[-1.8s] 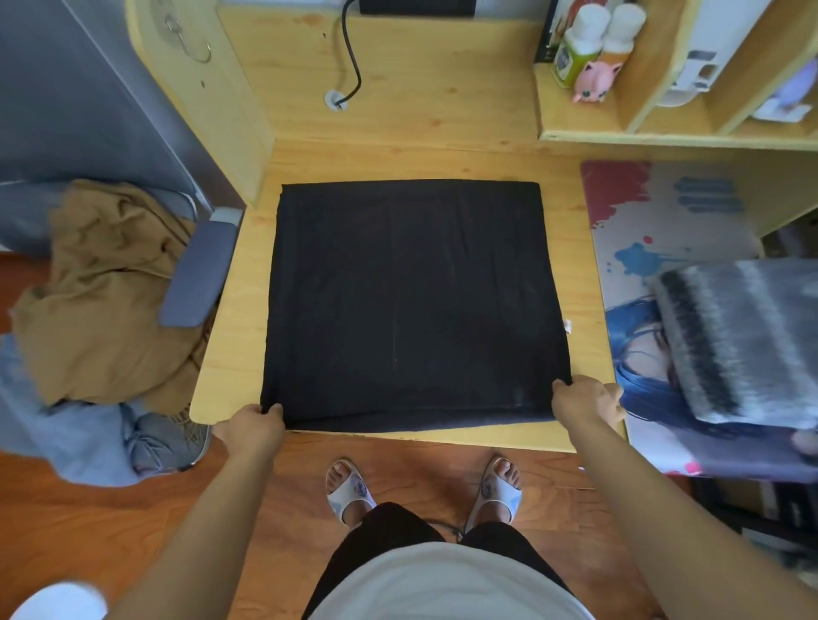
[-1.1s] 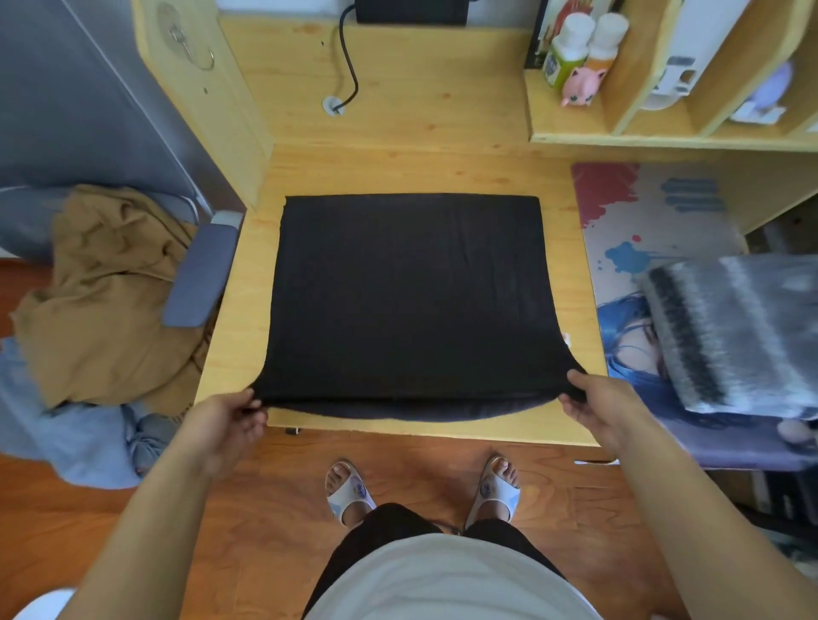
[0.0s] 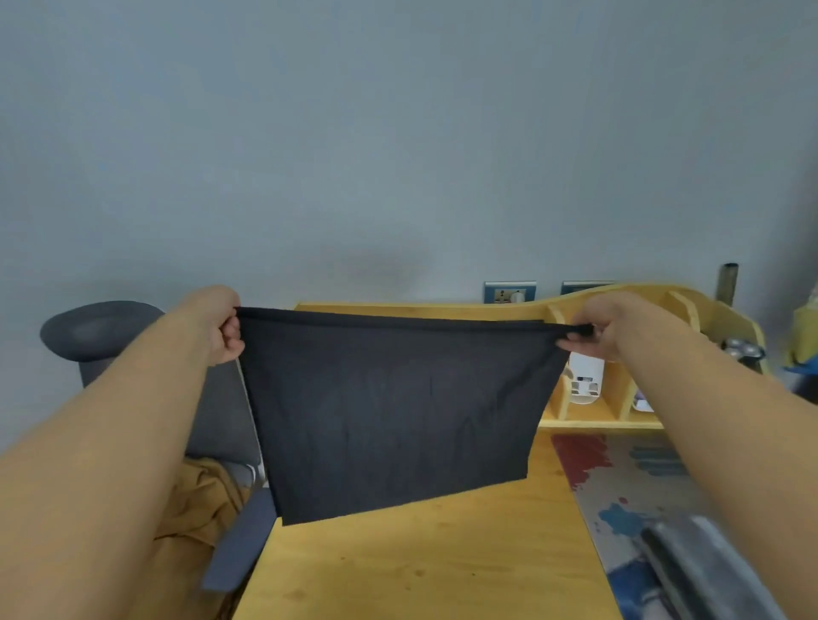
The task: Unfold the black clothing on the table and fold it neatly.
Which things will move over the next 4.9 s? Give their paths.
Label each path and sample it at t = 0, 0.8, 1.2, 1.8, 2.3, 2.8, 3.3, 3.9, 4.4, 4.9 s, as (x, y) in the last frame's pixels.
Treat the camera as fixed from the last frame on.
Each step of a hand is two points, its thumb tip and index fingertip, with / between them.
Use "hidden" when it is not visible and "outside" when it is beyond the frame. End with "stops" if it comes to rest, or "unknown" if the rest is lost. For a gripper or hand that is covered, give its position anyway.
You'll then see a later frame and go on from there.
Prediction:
black cloth: (399, 407) (418, 491) (418, 522) (434, 596) (437, 576) (439, 568) (424, 567) (420, 561) (422, 562) (429, 562)
left hand: (234, 317)/(233, 311) (244, 412)/(250, 419) (234, 414)/(233, 424) (339, 462)/(332, 466) (405, 505)/(396, 475) (398, 506)/(387, 483) (353, 525)/(344, 509) outside outside outside/(356, 609)
right hand: (571, 331)/(569, 324) (574, 432)/(573, 431) (584, 427)/(583, 438) (545, 478)/(545, 489) (479, 498)/(485, 471) (462, 478)/(475, 460) (432, 550)/(441, 524) (431, 550)/(440, 522) (428, 545)/(437, 517) outside/(532, 619)

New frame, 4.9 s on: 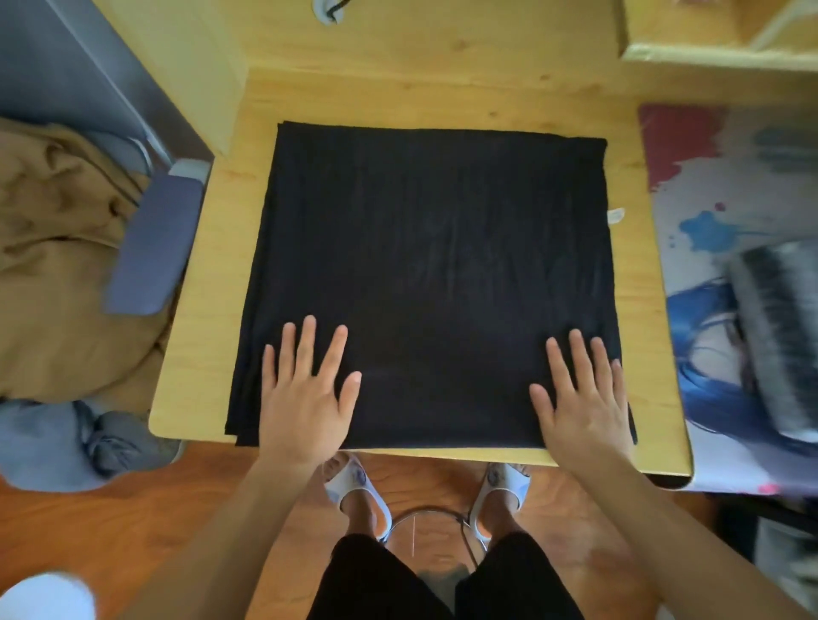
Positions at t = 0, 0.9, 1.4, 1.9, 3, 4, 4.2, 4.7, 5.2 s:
black cloth: (435, 284) (454, 324) (452, 347) (456, 329) (446, 356) (434, 345) (438, 341) (449, 339) (442, 333)
left hand: (353, 374)/(336, 332) (265, 470)/(294, 428) (269, 275)/(290, 278) (267, 235)/(275, 244) (389, 342)/(370, 301) (338, 284)/(318, 246) (311, 319)/(260, 278) (287, 322)/(282, 330) (272, 308)/(289, 324)
right hand: (539, 382)/(560, 344) (613, 525)/(580, 466) (621, 294)/(607, 290) (612, 285)/(628, 288) (600, 269)/(614, 282) (456, 294)/(468, 250) (447, 343)/(452, 302) (517, 289)/(539, 254) (436, 267)/(436, 243)

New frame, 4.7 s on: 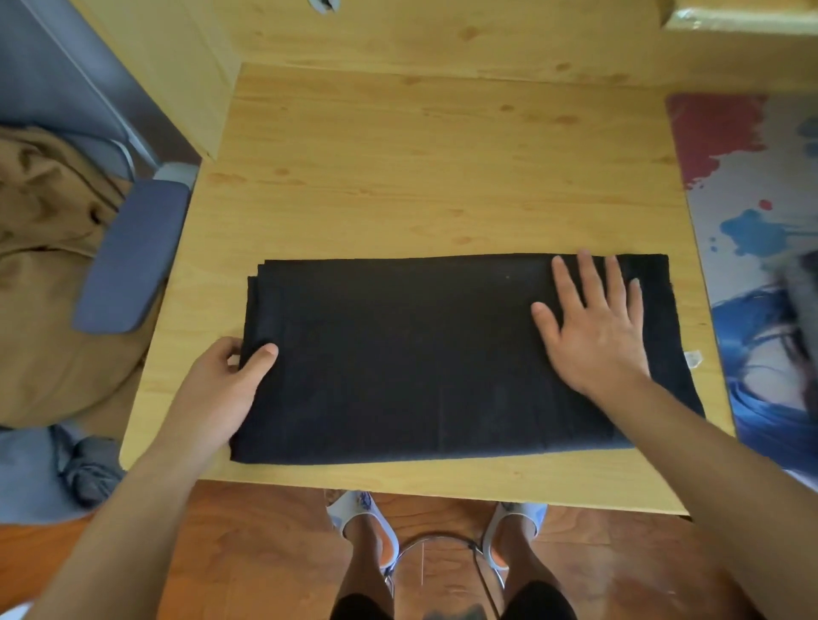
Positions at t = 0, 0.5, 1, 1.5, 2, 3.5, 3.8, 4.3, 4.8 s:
black cloth: (463, 358) (454, 351) (471, 317) (472, 315) (469, 349) (497, 426) (487, 391) (490, 388) (487, 397)
left hand: (277, 340)/(272, 349) (259, 324)/(280, 342) (262, 364)/(254, 322) (264, 357)/(243, 325) (274, 370)/(257, 350) (460, 287)/(447, 293) (481, 442)/(462, 390) (383, 482)/(361, 420) (358, 478)/(365, 471)
right hand: (539, 300)/(563, 260) (447, 275)/(445, 249) (293, 272)/(291, 248) (323, 259)/(311, 218) (621, 278)/(639, 243) (583, 370)/(540, 357) (549, 408)/(545, 394) (590, 383)/(589, 350) (572, 411)/(584, 411)

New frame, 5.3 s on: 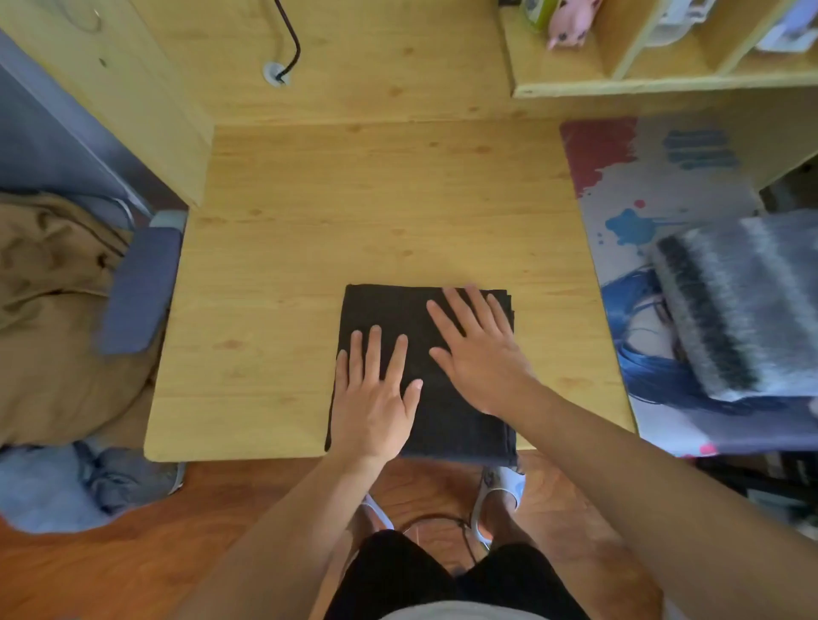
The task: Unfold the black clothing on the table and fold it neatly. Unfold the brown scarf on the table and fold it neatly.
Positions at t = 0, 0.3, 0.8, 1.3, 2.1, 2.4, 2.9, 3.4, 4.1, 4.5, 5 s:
black cloth: (426, 373) (430, 370) (439, 358) (446, 369) outside outside outside outside stops
left hand: (413, 379)/(394, 338) (411, 378)/(405, 333) (393, 423)/(356, 395) (390, 404)/(391, 405) outside (781, 277)/(767, 297) (775, 284)/(763, 280) outside (778, 322)/(747, 271) (580, 325)/(580, 334) (144, 463)/(162, 471)
right hand: (436, 346)/(439, 303) (462, 342)/(472, 302) (519, 419)/(536, 407) (508, 417)/(503, 412) outside (800, 418)/outside outside outside outside (720, 282)/(712, 239) (258, 339)/(243, 314)

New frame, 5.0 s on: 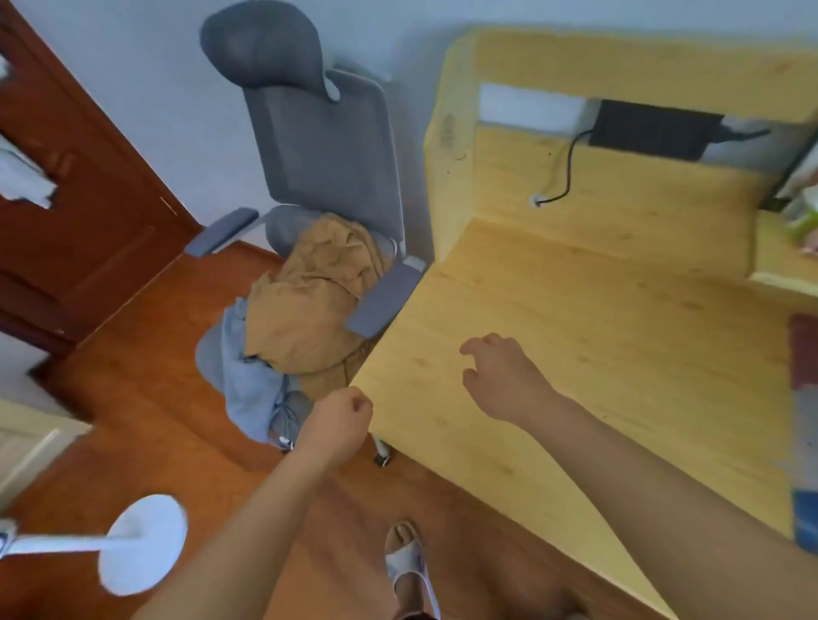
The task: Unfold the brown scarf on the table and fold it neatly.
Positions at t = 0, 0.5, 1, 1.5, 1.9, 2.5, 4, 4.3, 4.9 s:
brown fringed scarf: (311, 304) (311, 304) (313, 302) (291, 281) (564, 182) outside (813, 342) (770, 417) outside
left hand: (362, 405)/(365, 417) (291, 366)/(289, 366) (306, 366)/(303, 356) (265, 191)/(265, 206) (514, 257)/(465, 178) (703, 474)/(669, 394) (657, 61)/(718, 35) outside (746, 356)/(682, 366)
right hand: (472, 364)/(464, 344) (344, 344)/(347, 328) (347, 336)/(350, 325) (311, 284)/(324, 252) (730, 100)/(701, 89) unknown

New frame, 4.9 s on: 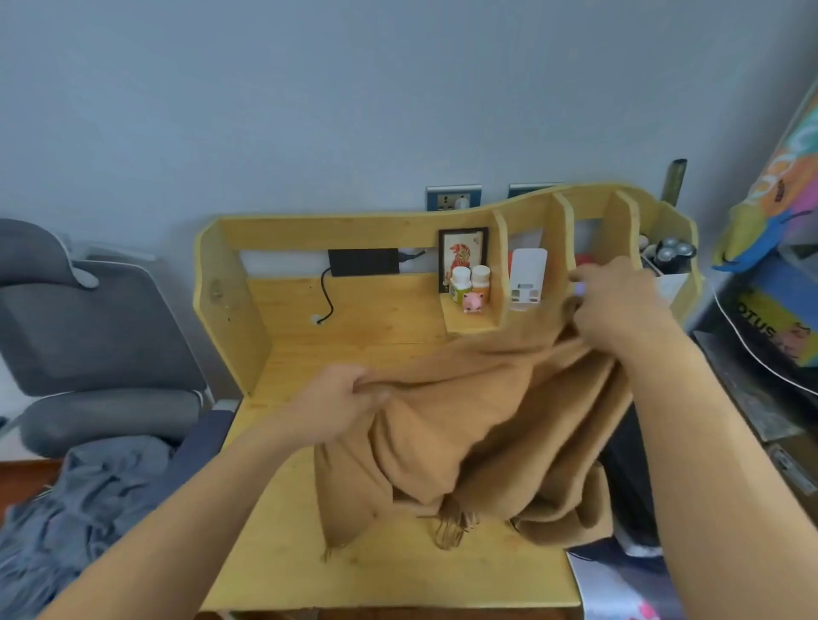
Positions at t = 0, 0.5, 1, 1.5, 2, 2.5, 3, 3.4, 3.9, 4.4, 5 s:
brown fringed scarf: (479, 428) (458, 431) (468, 375) (385, 323) (385, 308) (342, 453) (289, 417) (171, 371) (282, 459) (321, 451) (316, 453)
left hand: (400, 390)/(380, 409) (360, 372)/(373, 380) (361, 323)/(351, 342) (67, 125)/(96, 130) (34, 191)/(49, 171) (73, 585)/(94, 577) (26, 402)/(43, 384) outside (153, 573)/(156, 576) (234, 541)/(243, 536) (206, 503)/(216, 504)
right hand: (576, 305)/(566, 281) (458, 331)/(425, 334) (490, 246)/(470, 241) (520, 221)/(504, 213) (521, 252)/(498, 245) (489, 505)/(484, 501) (404, 358)/(389, 366) (339, 351)/(323, 335) (314, 514)/(295, 514) (310, 499)/(303, 491) (329, 502)/(320, 456)

